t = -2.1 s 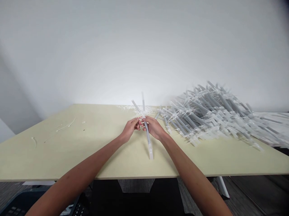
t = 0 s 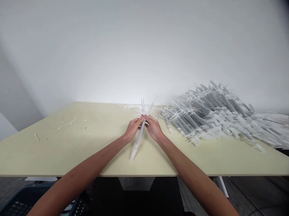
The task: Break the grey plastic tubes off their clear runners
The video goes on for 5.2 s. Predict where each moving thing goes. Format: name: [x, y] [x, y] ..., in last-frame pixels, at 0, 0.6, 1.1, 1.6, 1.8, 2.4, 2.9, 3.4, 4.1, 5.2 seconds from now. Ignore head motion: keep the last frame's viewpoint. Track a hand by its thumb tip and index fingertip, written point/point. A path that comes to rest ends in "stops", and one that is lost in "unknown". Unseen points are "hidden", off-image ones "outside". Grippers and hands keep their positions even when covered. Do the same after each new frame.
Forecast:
grey Y-shaped plastic tube: [143, 125] [141, 126] [142, 125] [142, 125] [142, 125] [142, 125] [142, 125] [143, 124] [145, 126] [159, 108]
left hand: [143, 118]/[146, 122] [140, 119]/[140, 122] [141, 117]/[142, 120] [143, 119]/[145, 122] [143, 119]/[145, 123] [143, 119]/[145, 123] [143, 119]/[145, 124] [144, 119]/[148, 123] [147, 122]/[148, 125] [136, 118]/[137, 117]
right hand: [147, 116]/[144, 116] [144, 118]/[145, 119] [146, 117]/[144, 116] [146, 117]/[143, 117] [145, 117]/[144, 117] [146, 118]/[144, 117] [146, 118]/[143, 117] [149, 114]/[144, 114] [150, 113]/[141, 116] [158, 109]/[155, 107]

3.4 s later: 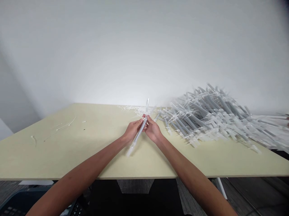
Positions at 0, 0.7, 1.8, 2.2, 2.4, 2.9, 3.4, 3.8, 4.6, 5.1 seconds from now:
grey Y-shaped plastic tube: [143, 126] [144, 127] [158, 110] [152, 108] [149, 108] [150, 108] [150, 108] [152, 108] [148, 109] [146, 110]
white zip tie: hidden hidden hidden hidden hidden [137, 120] [140, 121] [142, 123] [143, 123] [142, 120]
left hand: [143, 121]/[147, 125] [146, 123]/[147, 127] [135, 119]/[136, 118] [134, 119]/[134, 118] [133, 119]/[134, 119] [138, 118]/[137, 119] [142, 121]/[141, 122] [145, 124]/[146, 125] [145, 123]/[145, 125] [143, 121]/[143, 120]
right hand: [148, 116]/[144, 116] [149, 115]/[140, 118] [157, 111]/[154, 109] [149, 115]/[145, 114] [147, 117]/[143, 117] [147, 118]/[145, 121] [146, 119]/[145, 121] [148, 119]/[148, 125] stops

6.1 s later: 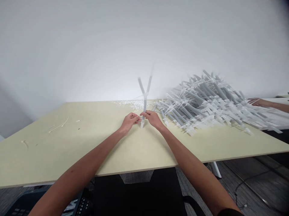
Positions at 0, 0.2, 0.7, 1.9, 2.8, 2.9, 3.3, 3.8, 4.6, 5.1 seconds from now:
left hand: [139, 116]/[138, 117] [140, 117]/[140, 117] [143, 120]/[142, 117] [140, 119]/[142, 119] [149, 126]/[147, 122] [146, 124]/[146, 121] [142, 121]/[142, 121] [138, 119]/[139, 120] stops
right hand: [143, 112]/[141, 115] [143, 112]/[143, 117] [144, 113]/[144, 117] [142, 114]/[142, 117] [142, 114]/[145, 121] [142, 114]/[144, 120] [142, 114]/[143, 119] [140, 115]/[138, 116] stops

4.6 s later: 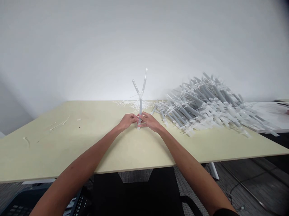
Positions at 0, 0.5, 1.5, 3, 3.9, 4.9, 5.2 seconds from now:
grey Y-shaped plastic tube: [141, 102] [142, 101] [146, 102] [148, 103] [142, 104] stops

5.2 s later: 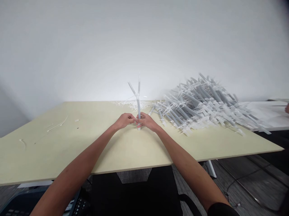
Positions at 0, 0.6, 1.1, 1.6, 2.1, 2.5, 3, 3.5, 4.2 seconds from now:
grey Y-shaped plastic tube: [139, 103] [142, 102] [140, 102] [141, 102] [143, 102] [149, 104] [152, 106] [151, 106] [155, 104]
white zip tie: [137, 120] [138, 119] [138, 120] [138, 119] [138, 118] [138, 118] [136, 116] [137, 118] [138, 113]
left hand: [135, 120]/[135, 122] [136, 118]/[135, 121] [136, 117]/[135, 124] [137, 117]/[137, 124] [139, 118]/[139, 120] [138, 118]/[138, 119] [137, 117]/[138, 119] [136, 116]/[136, 118] [137, 114]/[138, 114]
right hand: [137, 121]/[137, 118] [140, 116]/[139, 116] [139, 117]/[139, 117] [140, 116]/[140, 117] [140, 117]/[138, 114] [140, 115]/[140, 115] [140, 115]/[140, 114] [140, 115]/[140, 115] [142, 112]/[141, 112]

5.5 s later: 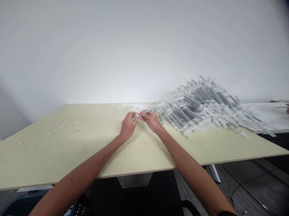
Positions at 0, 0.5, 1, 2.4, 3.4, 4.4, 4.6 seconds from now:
grey Y-shaped plastic tube: [154, 109] [153, 107] [155, 108] [152, 106] [150, 103] [146, 102] [146, 102]
white zip tie: [137, 116] [137, 117] [137, 117] [145, 115] [142, 121] [137, 120] [137, 121]
left hand: [138, 117]/[137, 116] [136, 115]/[136, 118] [136, 117]/[137, 117] [137, 121]/[141, 114] [138, 126]/[138, 125] [131, 118]/[131, 120] [131, 119]/[132, 120]
right hand: [143, 114]/[142, 113] [141, 115]/[141, 114] [142, 114]/[141, 114] [151, 107]/[148, 106] [146, 112]/[146, 109] [141, 119]/[142, 120] [141, 120]/[142, 121]

